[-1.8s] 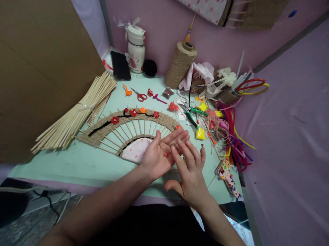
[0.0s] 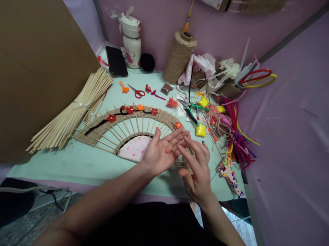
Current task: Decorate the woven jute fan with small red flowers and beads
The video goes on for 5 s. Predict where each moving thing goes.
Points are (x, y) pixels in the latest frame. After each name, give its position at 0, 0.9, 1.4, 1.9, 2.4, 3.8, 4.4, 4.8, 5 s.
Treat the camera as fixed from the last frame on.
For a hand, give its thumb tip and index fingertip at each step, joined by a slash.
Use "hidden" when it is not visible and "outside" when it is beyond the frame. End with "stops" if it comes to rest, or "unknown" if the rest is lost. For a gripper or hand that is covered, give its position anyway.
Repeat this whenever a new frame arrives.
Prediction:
small red clay piece: (167, 151) (188, 140) (185, 141) (186, 140) (187, 142) stops
left hand: (158, 126)/(182, 128) (157, 123)/(174, 123) (180, 142)/(184, 136) (178, 149)/(185, 143) (179, 147)/(183, 141) stops
right hand: (180, 169)/(178, 146) (190, 146)/(191, 140) (186, 145)/(189, 135) (189, 147)/(191, 137) (191, 149)/(192, 143) (192, 151)/(192, 145) (192, 151)/(193, 141) (190, 149)/(188, 140) (191, 149)/(190, 138)

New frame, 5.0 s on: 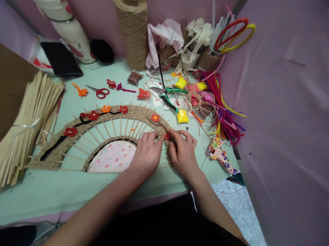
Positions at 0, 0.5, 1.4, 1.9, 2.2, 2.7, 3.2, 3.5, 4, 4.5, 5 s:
yellow clay packet: (182, 116) (182, 116) (182, 116) (182, 116) (182, 116) (181, 114) (183, 123) (189, 123) (166, 138) (165, 141) (169, 144)
left hand: (160, 145)/(163, 135) (160, 144)/(162, 136) (160, 145)/(162, 137) (160, 144)/(163, 136) (159, 145)/(163, 135) (157, 144)/(163, 132) (172, 140)/(174, 133) (185, 137)/(179, 125) (168, 140)/(173, 126) (164, 144)/(172, 130) (165, 146)/(175, 132)
right hand: (172, 142)/(168, 131) (170, 131)/(165, 128) (172, 133)/(167, 130) (175, 137)/(169, 134) (174, 140)/(168, 137) (178, 116)/(189, 110) (186, 127)/(190, 123) (188, 130)/(190, 122) (183, 153)/(174, 148) (175, 149)/(167, 146) (178, 148)/(175, 148)

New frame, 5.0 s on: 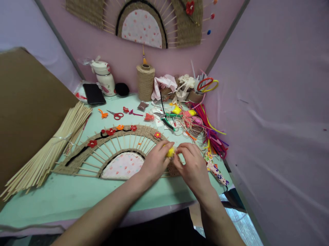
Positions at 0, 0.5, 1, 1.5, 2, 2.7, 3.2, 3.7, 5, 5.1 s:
yellow clay packet: (170, 152) (195, 162) (188, 138) (183, 139) stops
small yellow clay ball: hidden (202, 168) (200, 153) (176, 151) hidden hidden (159, 152) (158, 151) (148, 158) (147, 159)
left hand: (167, 155)/(174, 144) (189, 164)/(193, 158) (187, 144)/(186, 135) (182, 155)/(179, 158) (170, 155)/(172, 163) (162, 148)/(165, 149) (162, 152)/(164, 147) (161, 150)/(163, 145) (130, 137)/(153, 132) (128, 137)/(150, 130)
right hand: (177, 154)/(174, 153) (202, 168)/(203, 170) (200, 156)/(200, 153) (183, 158)/(176, 155) (177, 159)/(173, 154) (173, 156)/(168, 152) (173, 155)/(168, 151) (168, 154)/(163, 147) (138, 189)/(141, 160) (140, 187)/(143, 158)

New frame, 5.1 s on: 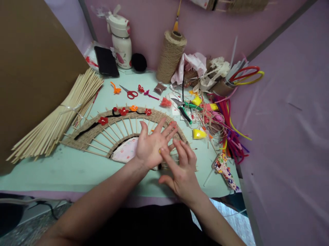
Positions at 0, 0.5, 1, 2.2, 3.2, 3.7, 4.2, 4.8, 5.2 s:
small yellow clay ball: (162, 149) hidden hidden (179, 142) stops
left hand: (145, 121)/(169, 117) (151, 120)/(176, 119) (155, 120)/(179, 121) (130, 112)/(154, 112) (134, 113)/(155, 114) (135, 114)/(155, 114) (136, 114)/(157, 115) stops
right hand: (153, 178)/(158, 148) (155, 179)/(160, 149) (158, 171)/(165, 144) (184, 143)/(180, 139) (183, 149)/(180, 142) (186, 148)/(185, 138) (181, 149)/(180, 142) stops

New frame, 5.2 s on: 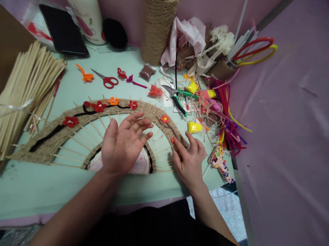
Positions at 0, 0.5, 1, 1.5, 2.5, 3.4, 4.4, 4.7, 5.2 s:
left hand: (114, 115)/(142, 115) (115, 115)/(141, 115) (117, 116)/(142, 116) (118, 116)/(142, 116) (120, 118)/(143, 116) (128, 126)/(141, 120) (205, 185)/(204, 178) (187, 132)/(186, 127) (200, 132)/(200, 127)
right hand: (175, 149)/(175, 139) (174, 150)/(173, 139) (174, 153)/(174, 141) (173, 150)/(174, 139) (171, 150)/(174, 138) (206, 155)/(216, 140) (237, 166)/(228, 160) (230, 152)/(232, 141) (232, 152)/(231, 144)

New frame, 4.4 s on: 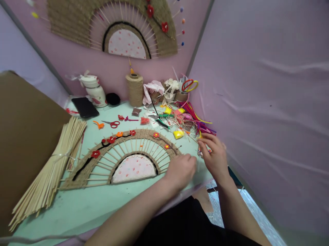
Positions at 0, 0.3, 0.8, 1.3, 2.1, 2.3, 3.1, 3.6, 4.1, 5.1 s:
red clay packet: (145, 121) (145, 121) (145, 121) (145, 121) (142, 116) (141, 121) (140, 140) (145, 142) (147, 141) (153, 142)
left hand: (194, 165)/(194, 162) (172, 138)/(171, 135) (180, 135)/(179, 132) (178, 132)/(180, 126) (143, 119)/(143, 116) (142, 124)/(144, 118) (145, 142)/(141, 136) (145, 144)/(145, 137) (145, 144)/(147, 138) (148, 145)/(153, 138)
right hand: (200, 141)/(197, 141) (196, 137)/(195, 131) (200, 137)/(198, 133) (189, 133)/(186, 129) (176, 117)/(174, 116) (176, 116)/(174, 114) (194, 125)/(194, 120) (157, 142)/(152, 137) (154, 143)/(149, 139) (158, 143)/(157, 143)

